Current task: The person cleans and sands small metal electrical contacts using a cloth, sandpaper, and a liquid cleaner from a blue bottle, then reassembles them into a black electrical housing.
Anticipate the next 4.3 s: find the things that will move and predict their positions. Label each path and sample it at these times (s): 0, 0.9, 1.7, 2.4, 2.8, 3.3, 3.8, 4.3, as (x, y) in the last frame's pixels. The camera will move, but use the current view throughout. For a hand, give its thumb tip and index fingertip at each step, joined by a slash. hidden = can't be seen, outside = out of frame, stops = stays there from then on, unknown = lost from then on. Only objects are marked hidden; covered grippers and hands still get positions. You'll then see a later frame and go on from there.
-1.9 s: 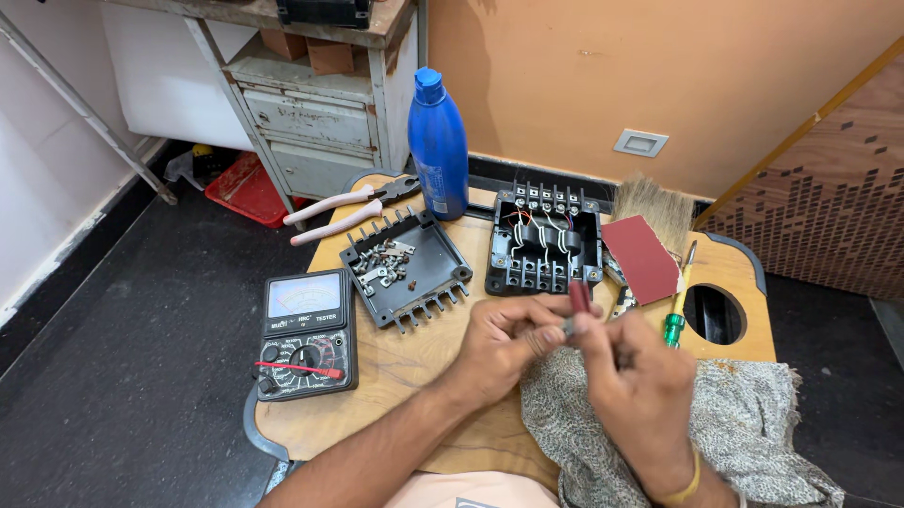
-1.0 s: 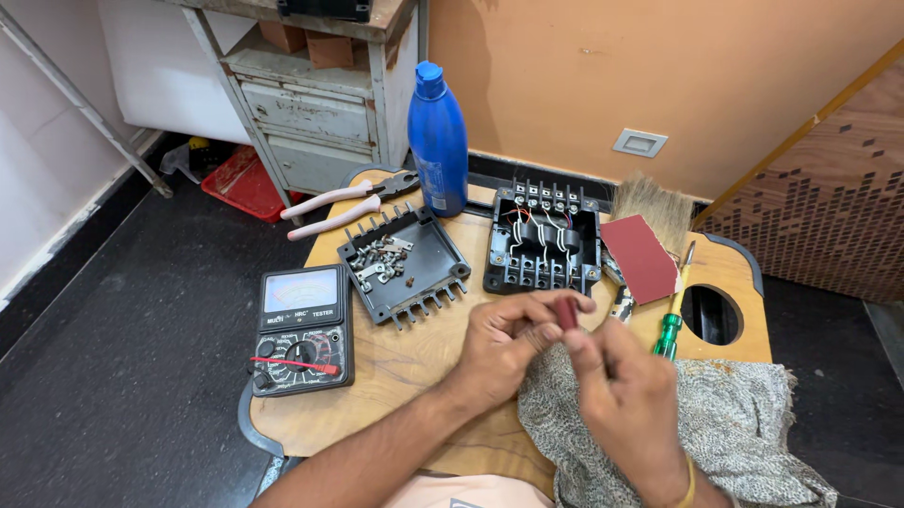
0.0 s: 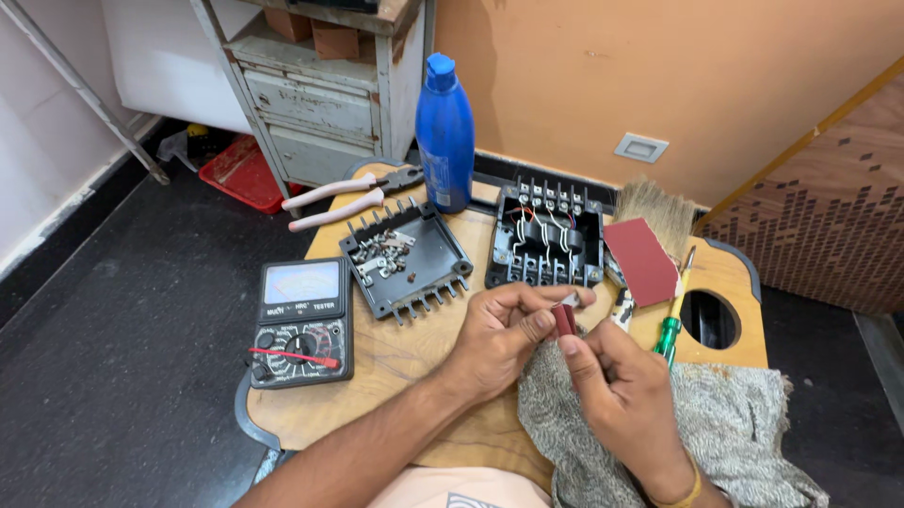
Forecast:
small flat metal contact strip: (566, 302) hidden (560, 301) (571, 329) (561, 299) (568, 302) (573, 311) (565, 322)
rolled red sandpaper strip: (565, 323) (568, 310) (563, 317) (581, 294) (556, 321) (563, 319) (564, 313) (577, 308)
left hand: (548, 318)/(552, 319) (562, 335)/(567, 333) (539, 316)/(544, 318) (563, 334)/(568, 332) (541, 314)/(544, 314) (551, 317)/(555, 323) (556, 326)/(563, 331) (558, 328)/(564, 332)
right hand: (569, 340)/(582, 368) (583, 326)/(587, 352) (565, 335)/(579, 357) (583, 313)/(598, 341) (554, 339)/(573, 363) (562, 341)/(577, 368) (568, 337)/(579, 354) (578, 330)/(597, 351)

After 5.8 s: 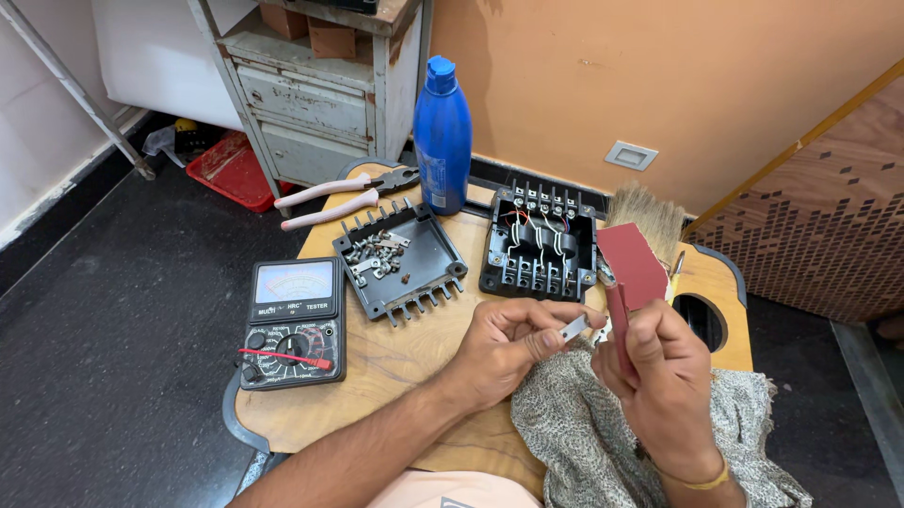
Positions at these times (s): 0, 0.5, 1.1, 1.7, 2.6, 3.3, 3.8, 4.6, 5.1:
small flat metal contact strip: (573, 327) (573, 321) (572, 318) (576, 323) (581, 332) (578, 326) (576, 322) (575, 359) hidden
rolled red sandpaper strip: (620, 329) (631, 324) (635, 321) (581, 336) (573, 330) (573, 326) (568, 330) (615, 290) (571, 363)
left hand: (556, 336)/(566, 336) (553, 328)/(559, 332) (550, 321)/(564, 326) (550, 326)/(558, 314) (558, 345)/(559, 343) (547, 330)/(552, 328) (547, 327)/(553, 323) (568, 379)/(570, 369) (534, 410)/(552, 394)
right hand: (651, 326)/(630, 353) (653, 317)/(636, 341) (656, 327)/(621, 338) (588, 363)/(600, 351) (579, 356)/(586, 354) (568, 354)/(581, 350) (575, 362)/(569, 358) (628, 316)/(620, 316) (581, 394)/(595, 391)

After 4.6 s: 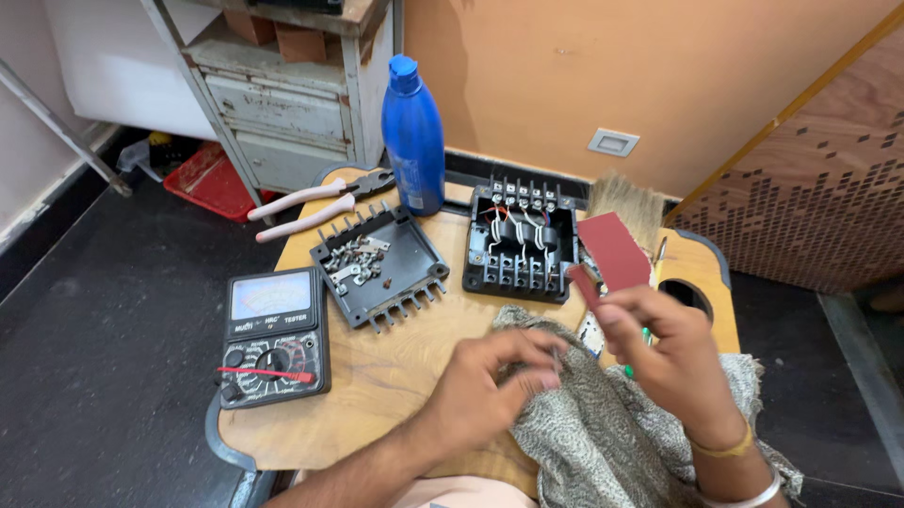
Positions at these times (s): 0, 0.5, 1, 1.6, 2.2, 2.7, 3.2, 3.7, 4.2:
small flat metal contact strip: (557, 361) hidden hidden (533, 374) (538, 373) (541, 377) (517, 331) hidden hidden
rolled red sandpaper strip: (586, 291) (555, 367) (679, 439) (637, 352) (585, 325) (574, 300) stops
grey patterned cloth: (629, 430) (629, 430) (629, 430) (629, 430) (629, 430) (629, 430) (604, 422) (618, 450) (616, 452)
left hand: (550, 383)/(552, 372) (521, 415)/(537, 397) (524, 410)/(528, 399) (542, 403)/(535, 393) (539, 405)/(534, 395) (539, 404)/(532, 395) (497, 335)/(511, 304) (544, 370)/(555, 332) (560, 397)/(499, 396)
right hand: (606, 313)/(599, 313) (568, 394)/(582, 390) (718, 472)/(713, 464) (648, 364)/(632, 374) (608, 320)/(605, 308) (615, 294)/(615, 285) (623, 352)/(618, 343) (571, 356)/(560, 337) (576, 374)/(569, 349)

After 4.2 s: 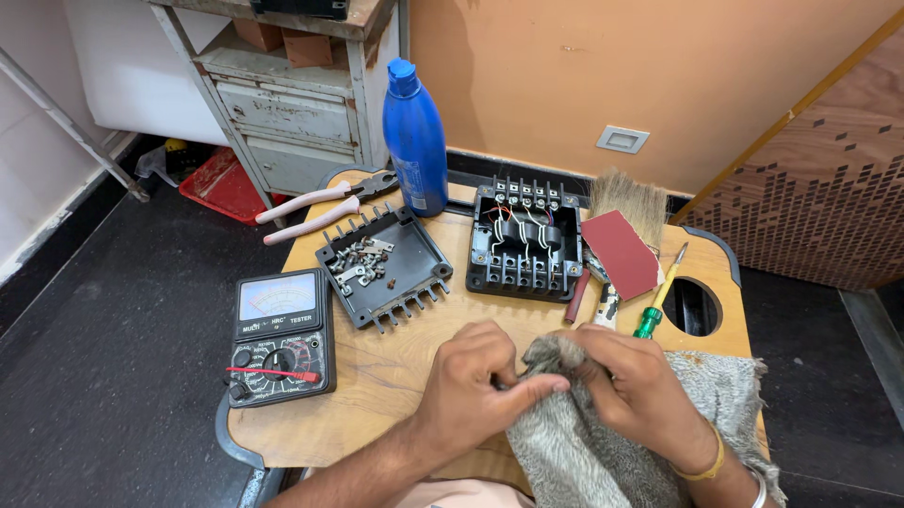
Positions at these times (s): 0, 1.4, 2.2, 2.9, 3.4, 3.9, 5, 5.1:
small flat metal contact strip: hidden (563, 341) (539, 322) (534, 327) (538, 341) (532, 325) (468, 283) hidden
grey patterned cloth: (607, 444) (609, 446) (526, 388) stops
left hand: (558, 390)/(497, 389) (562, 359)/(555, 338) (523, 325)/(525, 326) (518, 355)/(516, 333) (511, 358)/(501, 343) (506, 335)/(509, 340) (453, 288)/(450, 282) (460, 278)/(448, 271)
right hand: (576, 367)/(568, 343) (579, 362)/(567, 336) (595, 355)/(584, 315) (559, 326)/(554, 298) (554, 348)/(550, 321) (564, 321)/(540, 320) (429, 90)/(408, 58) (427, 92)/(392, 62)

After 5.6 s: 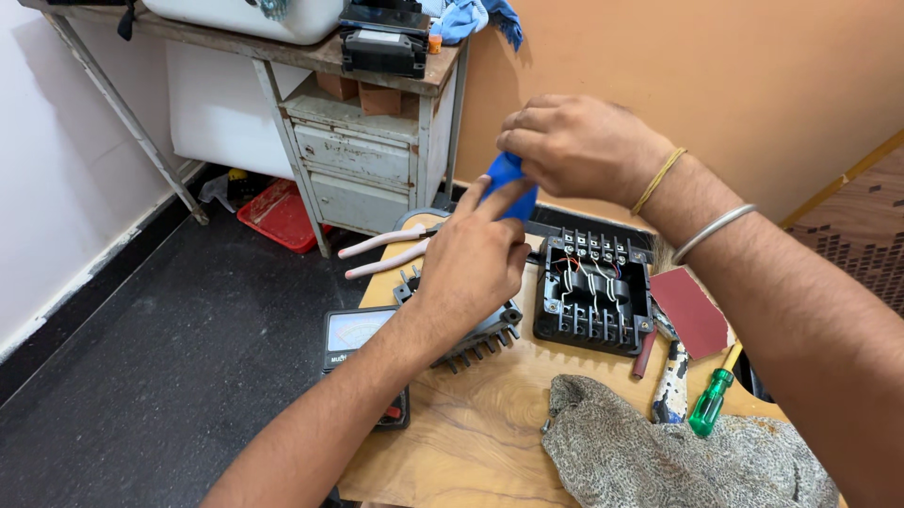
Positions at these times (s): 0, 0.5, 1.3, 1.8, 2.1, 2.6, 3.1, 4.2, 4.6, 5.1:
small flat metal contact strip: hidden hidden (522, 250) (542, 330) (588, 357) (631, 365) (629, 370) (633, 374) stops
blue plastic flip-top bottle: (507, 186) (515, 184) (495, 186) (561, 215) (683, 288) (744, 362) (730, 364) (734, 362) stops
left hand: (519, 249)/(513, 238) (526, 256)/(519, 250) (508, 243)/(511, 245) (516, 318)/(526, 332) (559, 341)/(565, 355) (605, 352)/(611, 365) (609, 361)/(624, 371) (613, 364)/(622, 376) stops
right hand: (525, 164)/(508, 140) (512, 126)/(488, 121) (487, 236)/(502, 163) (537, 261)/(576, 177) (646, 320)/(706, 236) (728, 388)/(761, 327) (731, 396)/(737, 335) (753, 399)/(739, 332) (756, 402)/(741, 336) (769, 402)/(745, 337)

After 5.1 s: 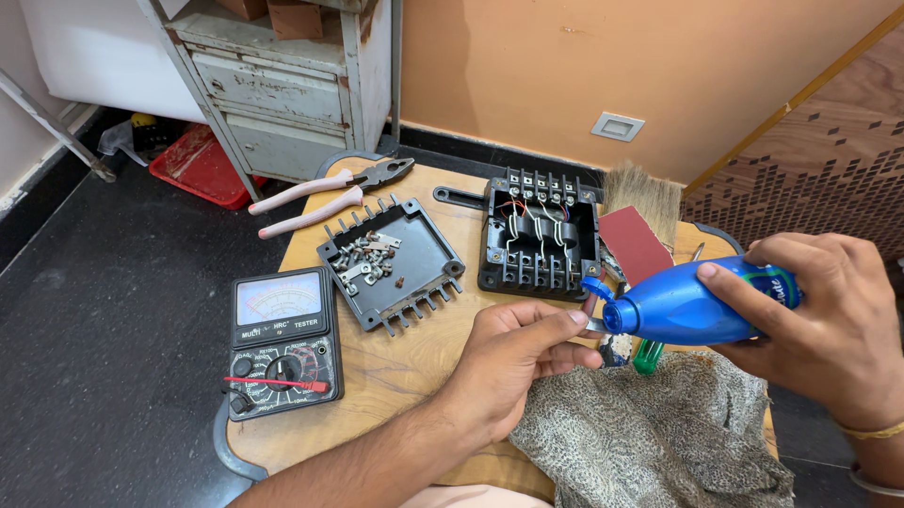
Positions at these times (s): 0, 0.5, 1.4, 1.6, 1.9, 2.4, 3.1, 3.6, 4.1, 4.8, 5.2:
small flat metal contact strip: (595, 325) (595, 329) (591, 325) (570, 306) (496, 261) (449, 241) (467, 266) (478, 276) (508, 285) (530, 298) (543, 304)
blue plastic flip-top bottle: (698, 302) (703, 305) (715, 296) (790, 229) (714, 76) (445, 126) (423, 125) (417, 115) stops
left hand: (574, 316)/(579, 329) (575, 320)/(579, 333) (564, 318)/(573, 327) (540, 299)/(551, 311) (466, 257)/(480, 269) (424, 237)/(437, 249) (441, 263)/(453, 278) (452, 276)/(463, 289) (483, 285)/(492, 292) (507, 294)/(516, 307) (520, 303)/(529, 312)
right hand: (723, 337)/(705, 276) (727, 335)/(707, 279) (684, 326)/(737, 251) (704, 282)/(781, 219) (639, 135)/(739, 34) (428, 168)/(466, 85) (413, 176)/(446, 86) (552, 225)/(567, 226) (532, 369)/(533, 347) (613, 342)/(600, 332) (576, 327)/(583, 302)

